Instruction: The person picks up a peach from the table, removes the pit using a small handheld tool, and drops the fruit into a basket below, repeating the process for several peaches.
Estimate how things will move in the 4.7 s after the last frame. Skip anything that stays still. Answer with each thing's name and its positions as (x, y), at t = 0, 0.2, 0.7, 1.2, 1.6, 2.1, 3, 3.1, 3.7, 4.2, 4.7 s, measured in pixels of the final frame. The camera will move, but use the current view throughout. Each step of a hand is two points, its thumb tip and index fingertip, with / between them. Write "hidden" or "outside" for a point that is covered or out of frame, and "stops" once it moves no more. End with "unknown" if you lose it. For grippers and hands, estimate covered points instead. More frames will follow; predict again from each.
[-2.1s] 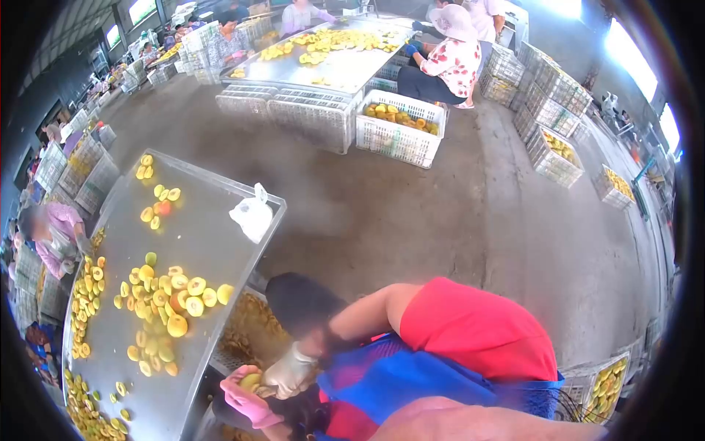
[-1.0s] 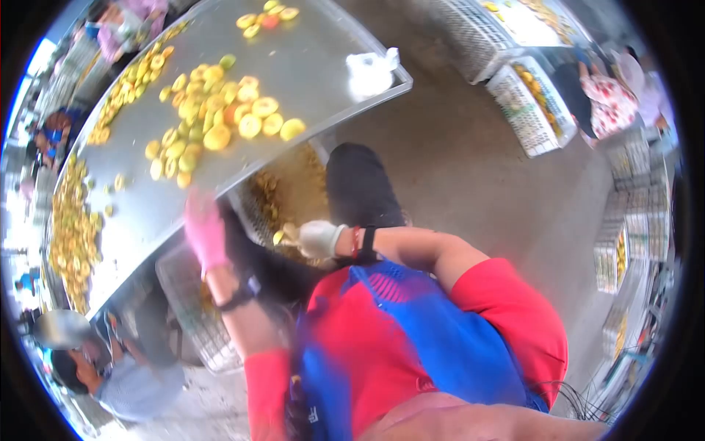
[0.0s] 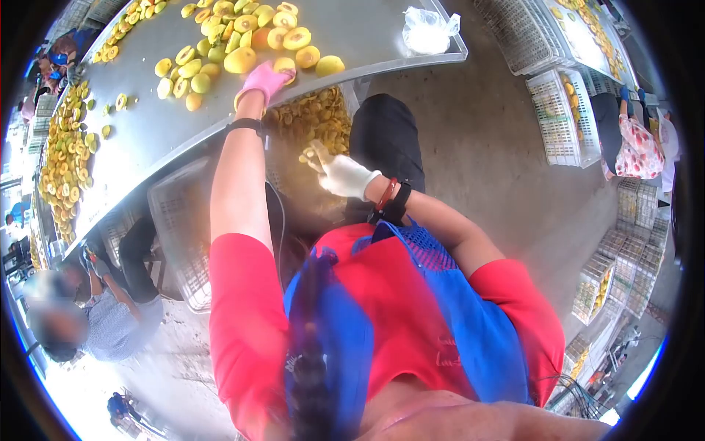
small metal pitting knife: (315, 161) (312, 154) (314, 147) (316, 157) (306, 166) (308, 162) (312, 173) (313, 178) (313, 177) (312, 188) (304, 200)
yellow peach half: (284, 68) (271, 64) (271, 157) (294, 165) (284, 164) (293, 157) (300, 164) (300, 165) (304, 159) (305, 175) (295, 180)
left hand: (294, 73)/(268, 58) (281, 61)/(267, 61) (258, 145)/(272, 141) (278, 153)/(293, 151) (253, 158)/(277, 141) (272, 157)/(286, 135) (262, 144)/(309, 139) (258, 153)/(306, 140) (271, 146)/(307, 139) (263, 163)/(316, 157) (257, 154)/(302, 165)
right hand: (323, 178)/(318, 141) (317, 172)/(316, 132) (318, 169)/(315, 134) (318, 173)/(320, 156) (310, 186)/(318, 170) (315, 181)/(315, 162) (318, 197)/(309, 180) (318, 205)/(308, 184) (316, 199)/(307, 182) (312, 206)/(309, 196) (303, 219)/(296, 212)

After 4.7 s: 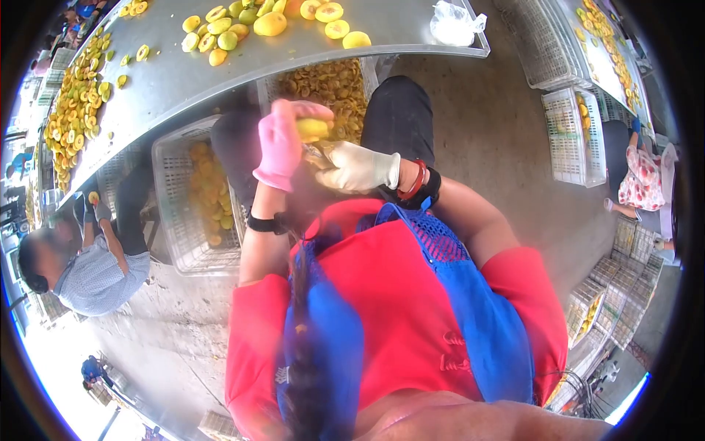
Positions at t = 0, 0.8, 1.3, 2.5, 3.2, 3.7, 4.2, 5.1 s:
small metal pitting knife: (316, 155) (335, 118) (343, 106) (338, 107) (336, 125) (336, 118) (334, 111) (329, 127)
large orange-yellow peach half: (270, 24) (276, 17) (284, 36) (325, 82) (327, 91) (298, 99) (317, 101) (323, 105)
left hand: (280, 95)/(321, 117) (292, 22)/(260, 13) (303, 53)/(274, 21) (288, 76)/(318, 67) (308, 85)/(317, 67) (276, 92)/(281, 66) (296, 88)/(308, 74) (291, 81)/(330, 87)
right hand: (312, 174)/(306, 167) (334, 139)/(338, 139) (338, 123)/(340, 115) (336, 134)/(348, 113) (336, 148)/(339, 128) (336, 141)/(337, 127) (330, 139)/(339, 118) (325, 146)/(323, 132)

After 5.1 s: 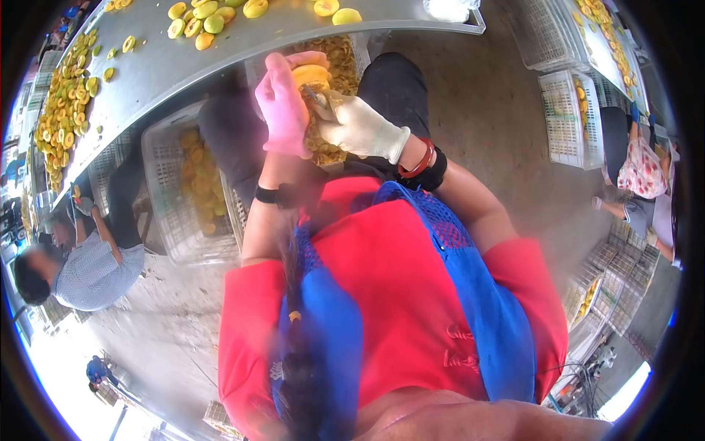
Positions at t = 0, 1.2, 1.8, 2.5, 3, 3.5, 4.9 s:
small metal pitting knife: (318, 103) (330, 95) (328, 71) (336, 79) (335, 88) (335, 103) (342, 101)
orange-yellow peach half: (256, 8) (257, 3) (272, 21) (315, 62) (327, 62) (325, 72) hidden
left hand: (277, 55)/(318, 60) (269, 6)/outside (242, 2)/(282, 4) (274, 39)/(320, 40) (281, 41)/(332, 41) (289, 43)/(334, 57) (334, 4)/(308, 10)
right hand: (315, 122)/(313, 107) (332, 115)/(333, 102) (327, 90)/(329, 75) (334, 108)/(345, 85) (333, 115)/(335, 90) (329, 123)/(323, 110) (346, 118)/(349, 109)

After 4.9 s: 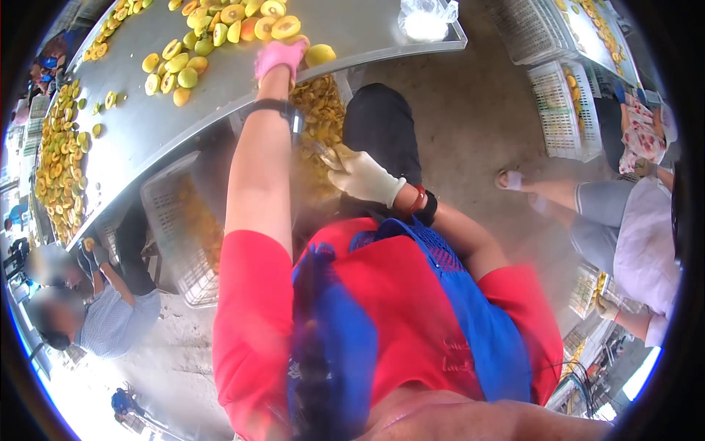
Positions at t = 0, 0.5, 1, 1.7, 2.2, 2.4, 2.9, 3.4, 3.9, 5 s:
small metal pitting knife: (325, 154) (327, 128) (308, 143) (291, 188) (304, 177) (313, 172) (324, 160) (294, 149) (286, 158) (274, 181)
yellow peach half: (297, 44) (285, 83) (286, 146) (271, 173) hidden hidden hidden hidden hidden hidden
yellow peach half: (321, 55) (321, 55) (321, 55) (321, 55) (321, 55) (321, 55) (296, 48) (249, 138) (255, 150) (251, 161)
left hand: (304, 42)/(279, 51) (281, 63)/(290, 65) (254, 120)/(293, 110) (223, 145)/(282, 131) (168, 161)/(153, 161) (298, 59)/(275, 52) (286, 32)/(298, 28) (210, 132)/(245, 103) (223, 168)/(245, 122) (213, 173)/(245, 138)
right hand: (331, 173)/(333, 161) (323, 148)/(331, 133) (311, 165)/(314, 147) (300, 219)/(300, 212) (309, 190)/(312, 174) (319, 181)/(320, 172) (322, 174)/(324, 163) (295, 171)/(301, 155) (286, 186)/(284, 169) (281, 212)/(274, 205)

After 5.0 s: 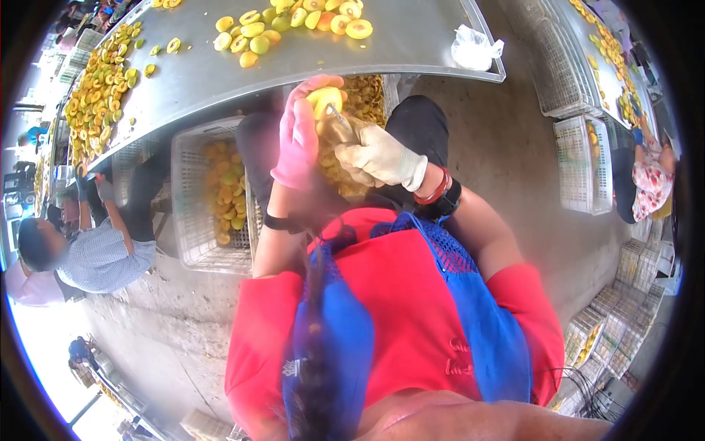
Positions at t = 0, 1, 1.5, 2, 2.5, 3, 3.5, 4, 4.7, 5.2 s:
small metal pitting knife: (340, 125) (334, 153) (342, 154) (349, 152) (347, 135) (360, 65) outside outside (343, 3) outside
yellow peach half: (325, 104) (321, 126) (245, 128) hidden hidden hidden hidden hidden hidden hidden
bunch of yellow and green peach halves: (284, 20) (284, 20) (284, 20) (284, 20) (284, 20) (284, 20) (300, 10) (308, 26) (318, 47) (309, 37)
left hand: (296, 95)/(325, 84) (298, 96)/(341, 112) (218, 109)/(244, 109) (260, 115)/(253, 111) (324, 108)/(320, 113) (256, 57)/(243, 53) (231, 25)/(217, 23) outside (315, 13)/outside (316, 12)/(309, 1)
right hand: (338, 152)/(331, 147) (336, 174)/(321, 162) (341, 171)/(332, 154) (354, 165)/(357, 154) (350, 148)/(355, 139) (357, 78)/(362, 68) outside outside (348, 7)/(342, 4) outside

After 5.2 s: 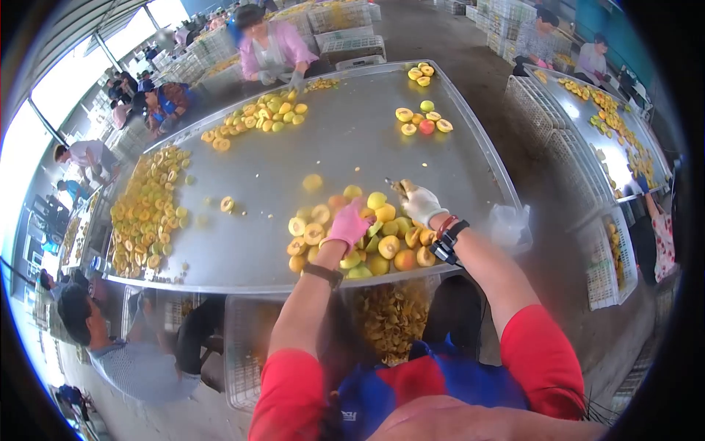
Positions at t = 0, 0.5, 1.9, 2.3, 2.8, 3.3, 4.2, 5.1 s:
small metal pitting knife: (397, 187) (407, 321) (417, 350) (417, 360) (413, 356) (414, 358) (407, 366) (401, 381)
orange-yellow peach half: hidden (386, 334) (395, 355) (401, 354) (404, 356) (408, 354) (405, 356) (405, 367)
bunch of yellow and green peach halves: (363, 235) (368, 250) stops
left hand: (372, 218)/(365, 203) (392, 335)/(384, 321) (376, 358)/(388, 333) (396, 357)/(393, 333) (404, 364)/(395, 338) (406, 362)/(403, 337) (372, 348)/(413, 340) (392, 351)/(411, 359)
right hand: (403, 197)/(403, 190) (396, 333)/(394, 318) (414, 365)/(422, 354) (412, 377)/(413, 368) (406, 371)/(404, 361) (409, 370)/(404, 360) (401, 374)/(397, 367) (403, 393)/(405, 393)

